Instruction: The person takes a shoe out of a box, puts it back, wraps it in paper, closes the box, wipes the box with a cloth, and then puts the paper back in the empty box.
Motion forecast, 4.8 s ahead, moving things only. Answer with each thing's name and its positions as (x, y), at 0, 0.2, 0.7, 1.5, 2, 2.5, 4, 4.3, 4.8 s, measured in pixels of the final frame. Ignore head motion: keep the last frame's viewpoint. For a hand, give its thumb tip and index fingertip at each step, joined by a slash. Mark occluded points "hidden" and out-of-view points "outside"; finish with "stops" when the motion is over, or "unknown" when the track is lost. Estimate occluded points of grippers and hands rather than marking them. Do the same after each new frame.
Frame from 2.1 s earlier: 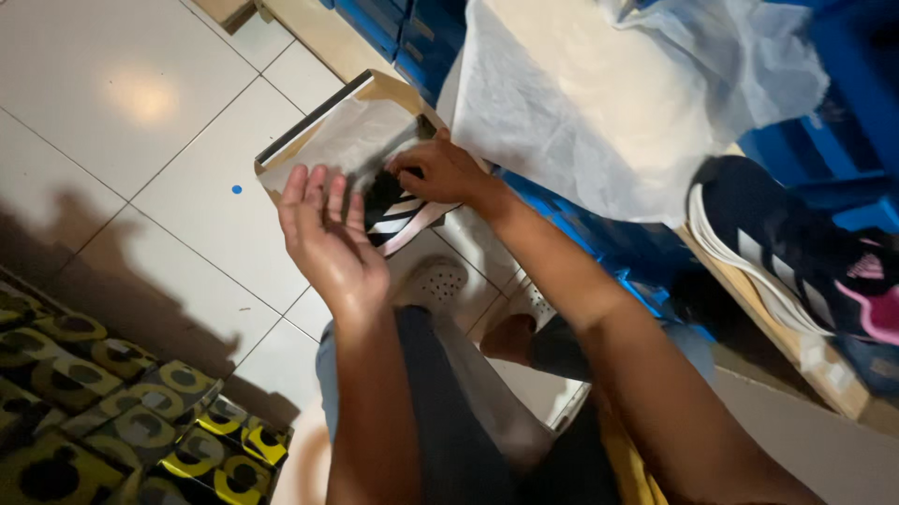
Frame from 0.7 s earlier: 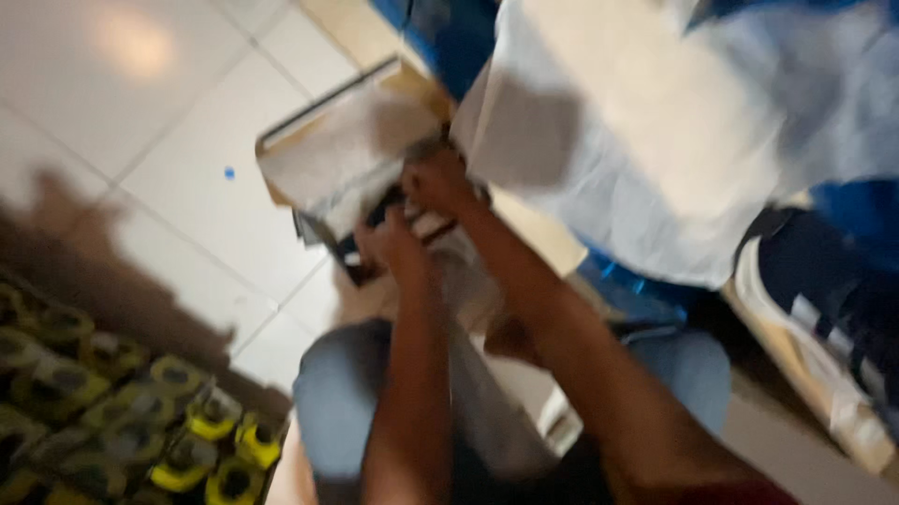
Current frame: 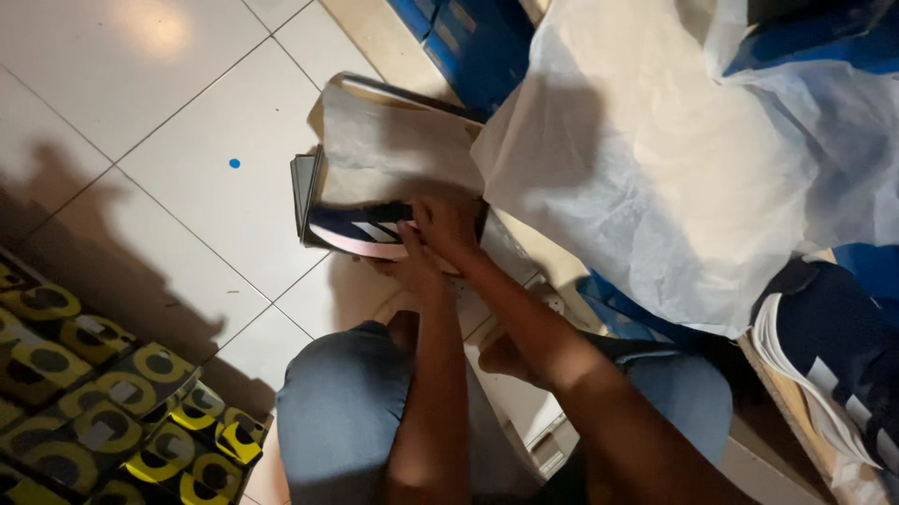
black Adidas shoebox: (396, 182) (401, 185) (401, 194) (328, 279) outside outside outside outside outside
navy and pink sneaker: (372, 231) (373, 232) (388, 235) (296, 361) outside outside outside stops
navy and pink sneaker with tag: (832, 365) (832, 365) (832, 365) (832, 365) (832, 365) (832, 365) (832, 365) (846, 329) (865, 432)
white tissue paper sheet: (393, 151) (393, 151) (404, 153) (444, 257) outside outside stops
left hand: (403, 223)/(368, 261) (387, 231)/(356, 259) (390, 232)/(367, 258) (267, 363)/(144, 349) outside outside outside outside unknown
right hand: (410, 203)/(412, 222) (401, 209)/(404, 212) (448, 213)/(467, 166) (457, 369)/(472, 333) outside outside outside outside outside

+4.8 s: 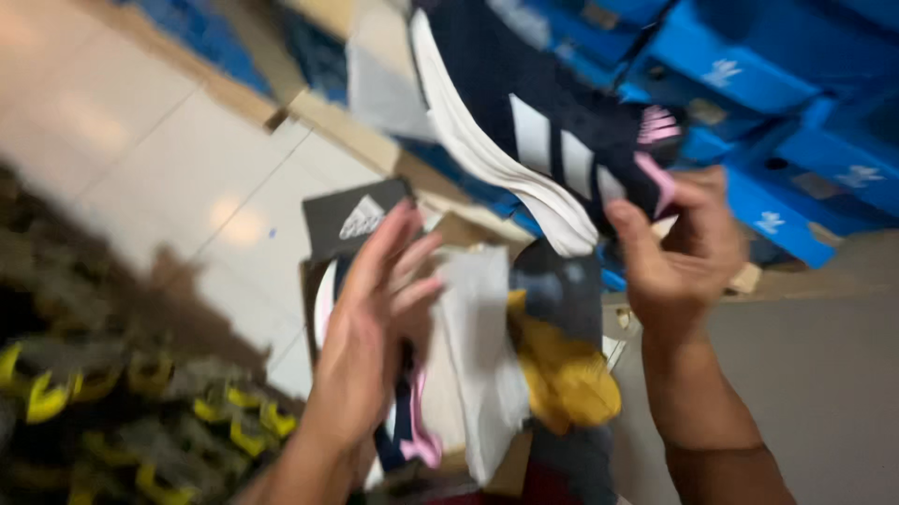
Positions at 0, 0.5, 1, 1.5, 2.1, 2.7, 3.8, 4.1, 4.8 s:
navy and pink sneaker with tag: (541, 126) (313, 289) (310, 220) (364, 286) (360, 321) (400, 344) (413, 348) (413, 338) (413, 318)
left hand: (349, 306)/(404, 220) (179, 219)/(306, 173) (293, 307)/(238, 190) (314, 378)/(317, 272) (290, 346)/(283, 248) (353, 313)/(352, 263) (375, 307)/(362, 255) (402, 302)/(379, 247) (401, 359)/(380, 318)
right hand: (614, 200)/(638, 201) (453, 288)/(429, 268) (460, 265)/(479, 185) (486, 342)/(425, 296) (415, 460)/(427, 340) (427, 486)/(441, 386) outside/(422, 418) (445, 495)/(415, 431) (439, 495)/(407, 414)

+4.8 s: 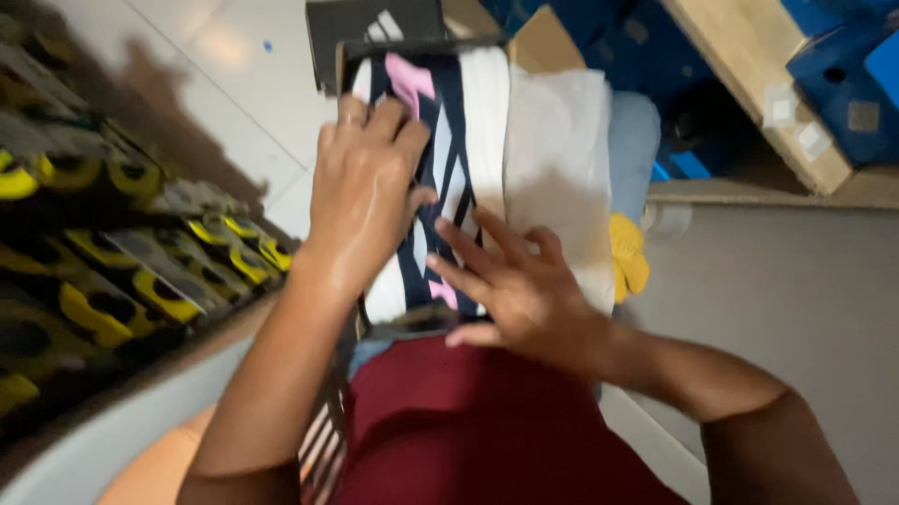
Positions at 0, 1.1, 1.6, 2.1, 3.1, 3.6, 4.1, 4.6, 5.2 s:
black Adidas shoebox: (442, 189) (442, 189) (442, 189) (442, 189) (442, 189) (442, 189) (464, 196) (478, 201) (507, 246)
white tissue paper sheet: (559, 168) (582, 179) (434, 227) (437, 224) (453, 207) (439, 191) (468, 196) (421, 215) (421, 215)
left hand: (430, 212)/(415, 157) (621, 373)/(600, 242) (392, 277)/(360, 149) (446, 314)/(399, 227) (506, 294)/(427, 175) (424, 323)/(413, 183) (507, 248)/(500, 116) (283, 59)/(307, 18) (364, 138)/(365, 73)
right hand: (452, 353)/(432, 271) (616, 150)/(646, 22) (366, 142)/(353, 34) (362, 121)/(331, 61) (413, 177)/(363, 137) (414, 112)/(382, 77) unknown

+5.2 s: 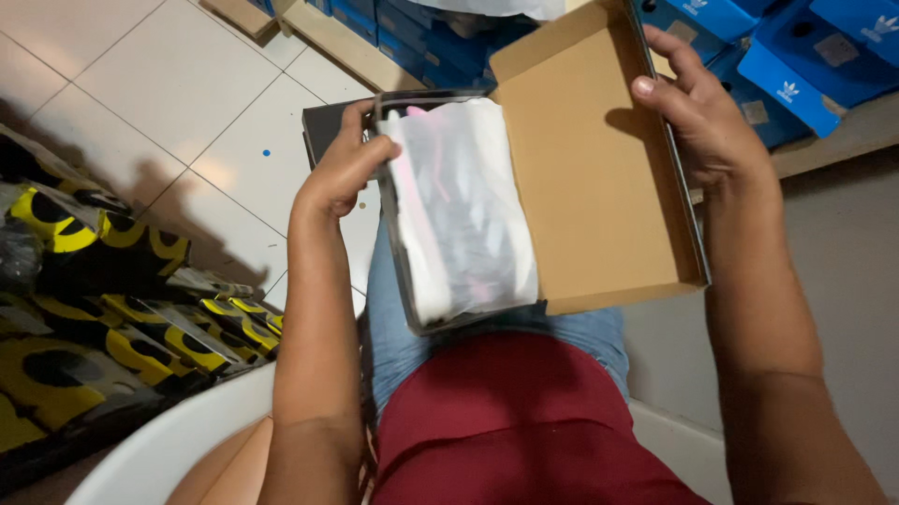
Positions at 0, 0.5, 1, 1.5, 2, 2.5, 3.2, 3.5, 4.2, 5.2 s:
black Adidas shoebox: (527, 196) (501, 206) (447, 205) (452, 216) (443, 212) (443, 215) (458, 203) (485, 213) (494, 213) (418, 106)
yellow cloth: (604, 239) (604, 239) (604, 239) (604, 239) (604, 239) (604, 239) (596, 191) (535, 107) (541, 90) (526, 197)
left hand: (394, 157)/(386, 119) (360, 160)/(368, 130) (375, 156)/(384, 114) (388, 123)/(376, 106) (381, 115)/(369, 108) (410, 140)/(371, 134) (432, 122)/(389, 110) (458, 141)/(418, 111) (467, 144)/(426, 99) (424, 99)/(370, 73)
right hand: (639, 96)/(642, 41) (610, 85)/(620, 18) (426, 227)/(444, 127) (412, 252)/(402, 193) (391, 218)/(386, 154) (462, 174)/(458, 130) (586, 193)/(576, 159) (503, 156)/(484, 114) (481, 63)/(445, 62) (531, 200)/(525, 181)

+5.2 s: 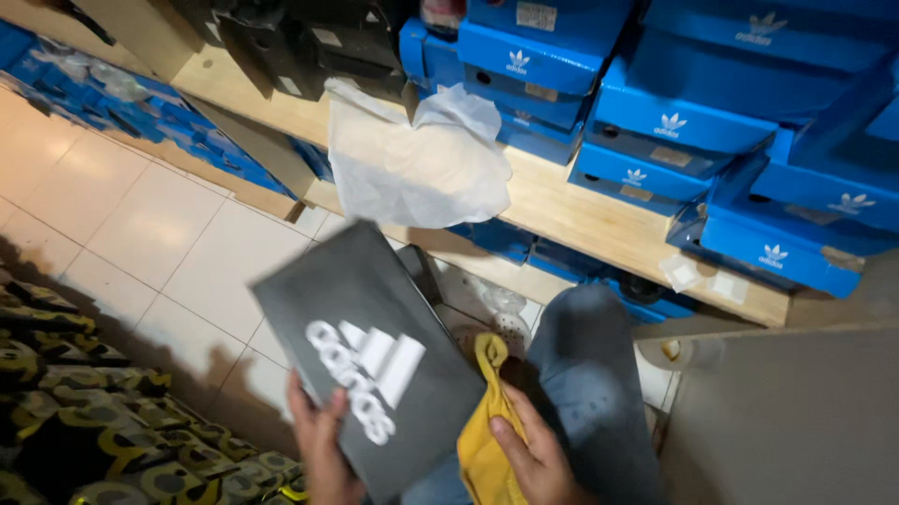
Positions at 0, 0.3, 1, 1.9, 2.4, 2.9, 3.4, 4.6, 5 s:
black Adidas shoebox: (368, 358) (275, 210) (303, 192) (332, 34) (355, 6) (381, 35) outside outside (418, 2)
yellow cloth: (492, 428) (479, 354) (416, 287) (448, 235) (575, 208) (531, 161) stops
left hand: (346, 401)/(307, 365) (241, 276)/(224, 230) (233, 283)/(266, 241) (235, 65)/(238, 86) (226, 22)/(237, 33) (225, 44)/(229, 57) outside outside (279, 28)/(260, 36)
right hand: (500, 426)/(498, 390) (500, 327)/(485, 306) (398, 260)/(404, 223) (471, 227)/(464, 213) (532, 272)/(551, 207) (398, 57)/(430, 16) (312, 3)/outside (337, 6)/outside (312, 50)/outside

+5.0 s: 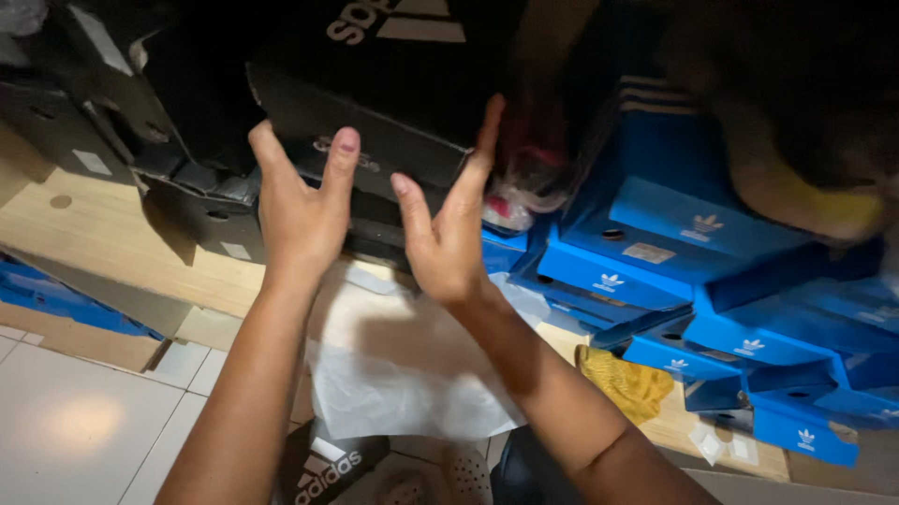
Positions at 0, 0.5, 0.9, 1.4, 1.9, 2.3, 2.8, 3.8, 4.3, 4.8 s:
black Adidas shoebox: (386, 77) (398, 105) hidden hidden hidden (492, 123) hidden hidden hidden hidden
black Adidas shoebox: (330, 467) (330, 467) (330, 467) (330, 467) (254, 412) (282, 370) (282, 366) (290, 363) (276, 342) (287, 338)
left hand: (350, 143)/(293, 131) (344, 186)/(292, 183) (237, 326)/(248, 315) (126, 492)/(137, 482) (223, 402)/(222, 407) (255, 405)/(234, 433) (269, 411)/(233, 428) (242, 397)/(237, 416) (224, 366)/(220, 370) (278, 401)/(255, 426)
right hand: (404, 182)/(494, 117) (400, 217)/(478, 151) unknown

